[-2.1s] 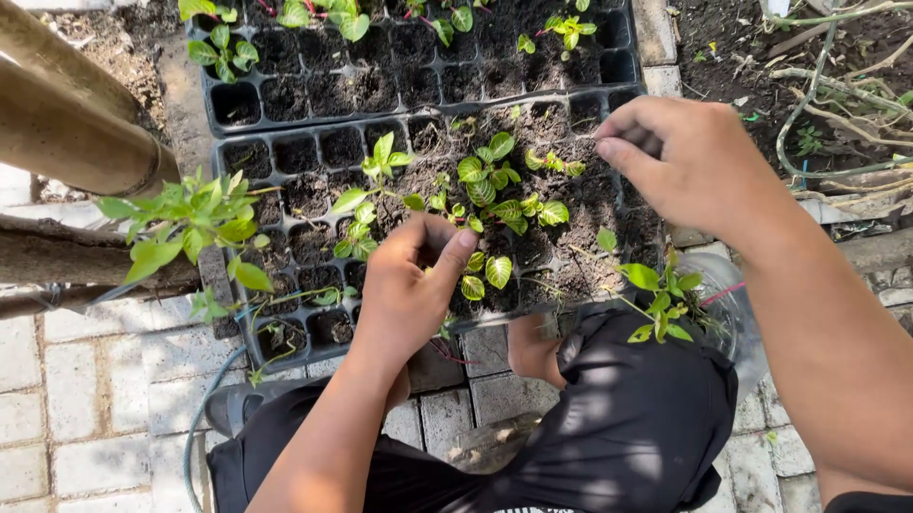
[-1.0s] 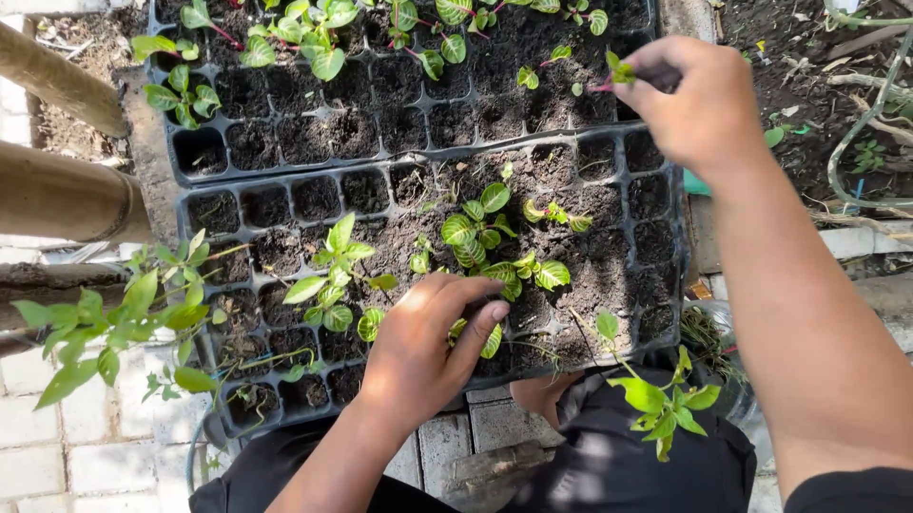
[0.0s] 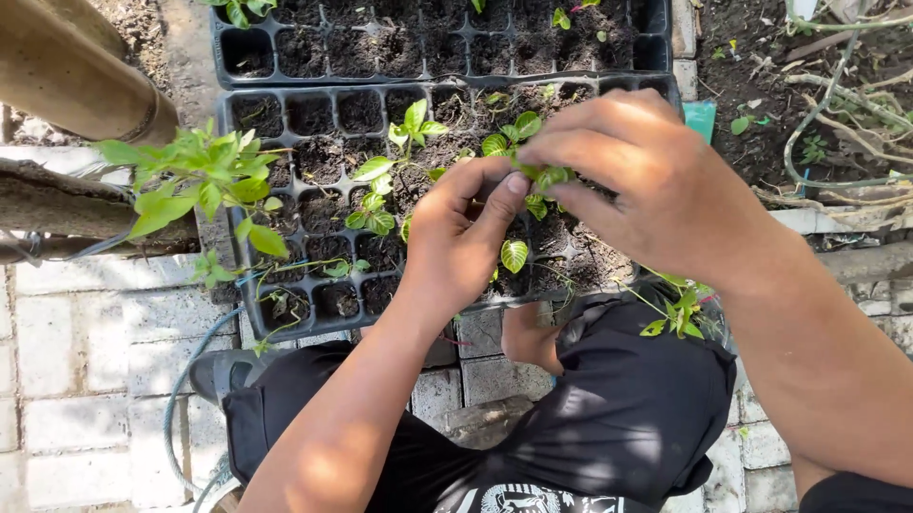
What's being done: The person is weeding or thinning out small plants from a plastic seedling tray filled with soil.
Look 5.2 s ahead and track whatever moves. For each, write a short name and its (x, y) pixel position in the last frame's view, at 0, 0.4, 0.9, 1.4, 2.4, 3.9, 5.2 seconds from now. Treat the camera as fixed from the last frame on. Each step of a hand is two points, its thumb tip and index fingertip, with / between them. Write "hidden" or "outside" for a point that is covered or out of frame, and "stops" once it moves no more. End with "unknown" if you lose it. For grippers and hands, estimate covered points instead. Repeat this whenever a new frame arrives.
small yellow-green leafy cutting: (546, 174) (627, 116) (590, 107) (584, 113) (590, 196) (585, 201) (608, 191)
left hand: (518, 188)/(525, 180) (533, 200)/(539, 183) (536, 202)/(536, 188) (534, 201)/(531, 187) (534, 212)/(533, 197) (534, 217)/(536, 201) (577, 230)/(576, 157)
right hand: (564, 195)/(537, 160) (638, 138)/(623, 105) (601, 119)/(592, 105) (595, 126)/(589, 108) (606, 204)/(602, 191) (601, 200)/(601, 188) (560, 236)/(525, 160)

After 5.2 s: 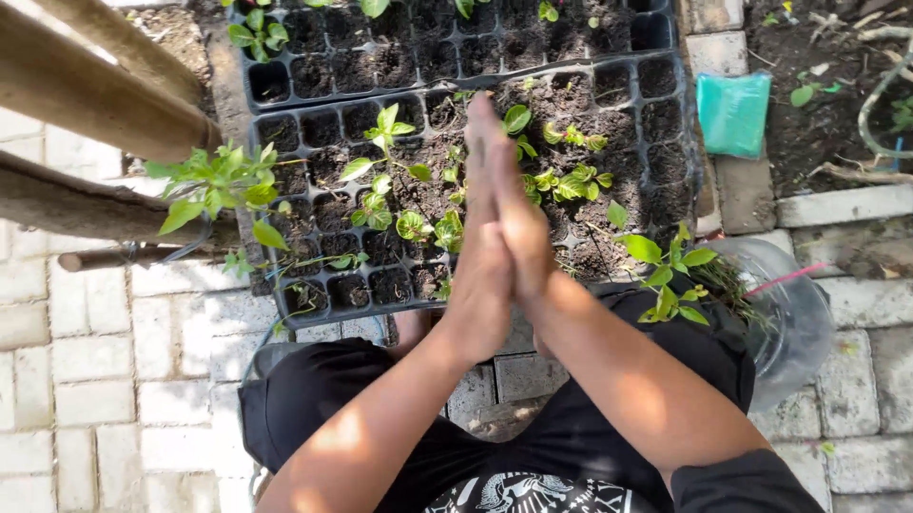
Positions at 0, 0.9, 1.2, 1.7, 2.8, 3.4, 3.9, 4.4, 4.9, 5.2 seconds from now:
large cutting with several veined leaves: hidden outside outside (363, 5) (428, 138) (456, 132) (428, 171) (483, 205) (415, 100) (412, 112)
left hand: (483, 217)/(497, 156) (361, 100)/(368, 103) (374, 87)/(373, 82) (375, 66)/(375, 67) (413, 157)/(407, 140) (428, 197)/(419, 187) (444, 194)/(452, 190) (476, 222)/(475, 205) (495, 252)/(506, 237) (479, 252)/(469, 234)
right hand: (464, 222)/(445, 161) (474, 226)/(463, 206) (471, 216)/(464, 196) (453, 218)/(448, 201) (459, 161)/(460, 144) (486, 154)/(501, 144) (467, 200)/(473, 183) (513, 229)/(496, 186) (445, 103)/(439, 86) (446, 123)/(445, 104)

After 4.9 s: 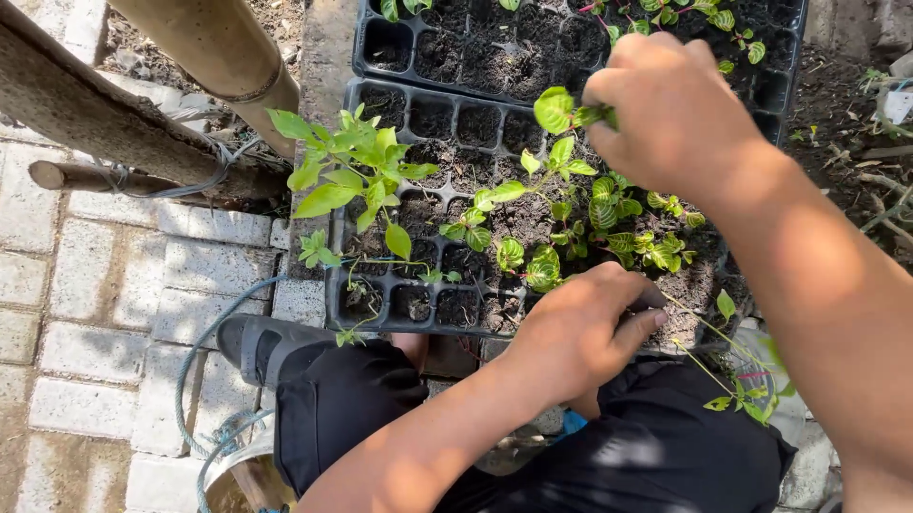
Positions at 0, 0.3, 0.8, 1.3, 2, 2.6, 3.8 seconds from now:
large cutting with several veined leaves: (571, 113) (536, 115) (529, 129) (534, 147) (521, 152) (640, 99) (636, 274)
left hand: (653, 319)/(649, 298) (627, 311)/(623, 290) (613, 296)/(598, 284) (600, 332)/(593, 303) (568, 386)/(591, 307) (574, 295)/(561, 281) (587, 282)/(585, 274)
right hand: (600, 128)/(601, 108) (568, 140)/(575, 120) (566, 155)/(569, 137) (571, 185)/(560, 165) (551, 190)/(560, 175) (657, 127)/(669, 98) (634, 297)/(639, 283)

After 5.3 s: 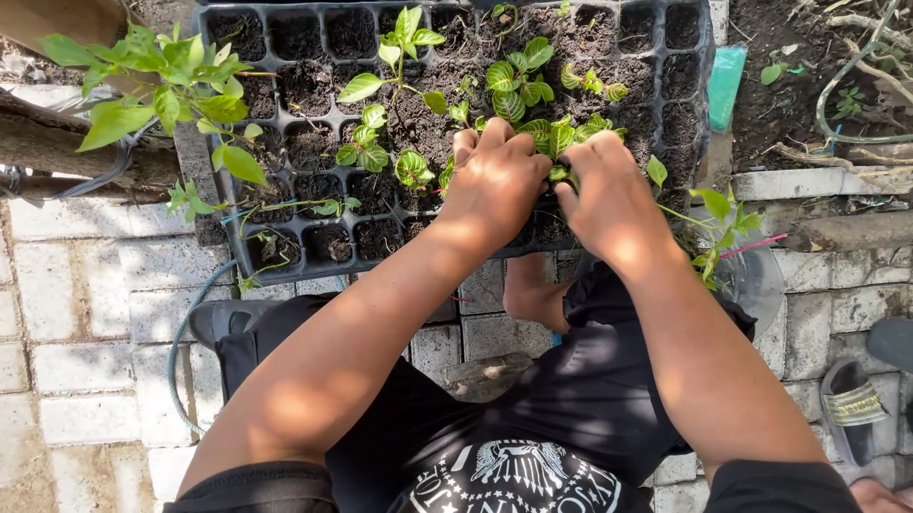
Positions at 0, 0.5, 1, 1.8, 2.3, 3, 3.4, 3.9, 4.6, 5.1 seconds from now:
large cutting with several veined leaves: (561, 160) (561, 180) (567, 175) stops
left hand: (538, 184)/(532, 178) (530, 156)/(544, 166) (509, 150)/(519, 146) (530, 154)/(533, 135) (531, 152)/(538, 136) (545, 148)/(548, 137) (541, 159)/(543, 147) (531, 170)/(533, 160) (540, 183)/(546, 171) (543, 199)/(547, 185)
right hand: (565, 184)/(570, 165) (578, 186)/(577, 171) (575, 173)/(573, 154) (619, 247)/(619, 236) (615, 337)/(589, 336) (595, 325)/(577, 324) (595, 320)/(579, 318) (596, 318)/(582, 315) (603, 299)/(589, 296) (637, 314)/(627, 296)

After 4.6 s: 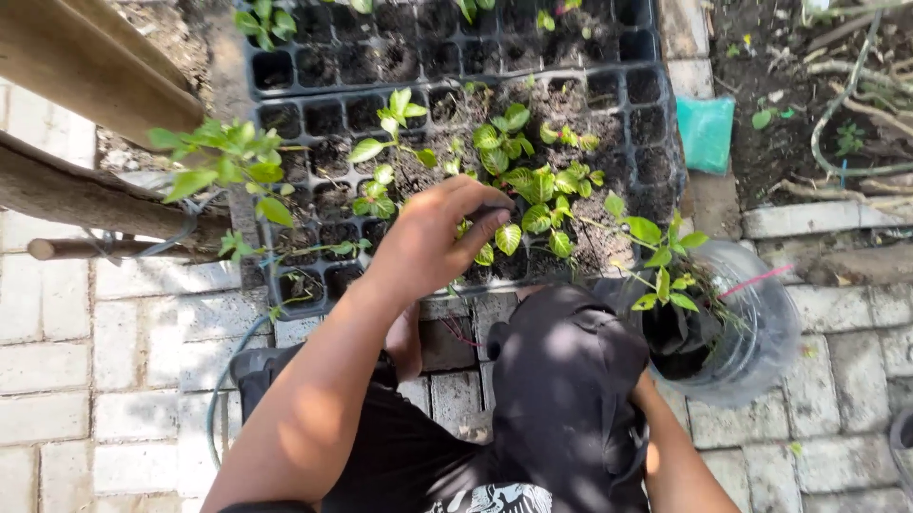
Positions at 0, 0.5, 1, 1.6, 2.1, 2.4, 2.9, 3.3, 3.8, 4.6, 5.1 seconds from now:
tiny red-stemmed cutting: (553, 16) (553, 16) (553, 16) (553, 16) (553, 16) (553, 16) (553, 16) (555, 54) (567, 104) (600, 137) (600, 146)
left hand: (498, 217)/(505, 208) (503, 229)/(509, 219) (454, 205)/(457, 194) (430, 224)/(436, 218) (434, 219)/(432, 211) (438, 206)/(440, 201) (498, 169)/(490, 151) (501, 154)/(498, 144) (500, 167)/(496, 157) (507, 174)/(501, 164) (509, 176)/(505, 173)
right hand: (613, 333)/(601, 331) (640, 343)/(629, 326) (639, 185)/(657, 155) (472, 212)/(468, 191) (479, 211)/(481, 206) (479, 207)/(474, 188) (591, 50)/(582, 39) (573, 46)/(576, 43) (590, 115)/(591, 111) (621, 149)/(624, 146) (614, 158)/(618, 157)

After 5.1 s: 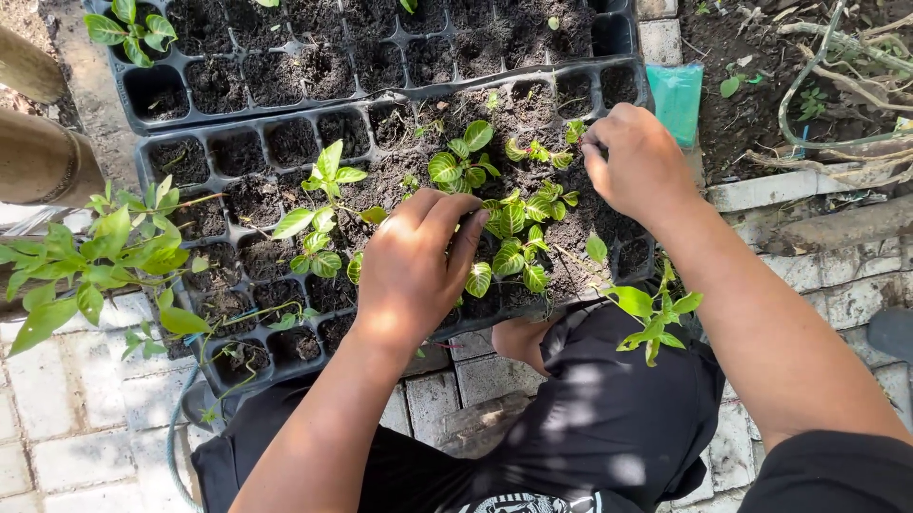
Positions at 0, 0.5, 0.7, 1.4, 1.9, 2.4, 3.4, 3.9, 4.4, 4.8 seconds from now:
cutting with round striped leaves: hidden hidden hidden outside (466, 31) (491, 191) (427, 228) (410, 243) (427, 283) (424, 267)
left hand: (481, 215)/(476, 209) (473, 219)/(465, 209) (468, 217)/(461, 206) (456, 202)/(450, 185) (471, 216)/(467, 201) (470, 234)/(464, 204) (354, 275)/(363, 266) (326, 280)/(332, 270) (355, 280)/(343, 281) (410, 331)/(407, 315)
right hand: (592, 147)/(596, 144) (617, 96)/(611, 74) (510, 51)/(505, 43) outside (499, 46)/(502, 34) (514, 209)/(502, 189) (451, 242)/(451, 228) (433, 259)/(440, 246) (457, 298)/(450, 277) (463, 311)/(463, 298)

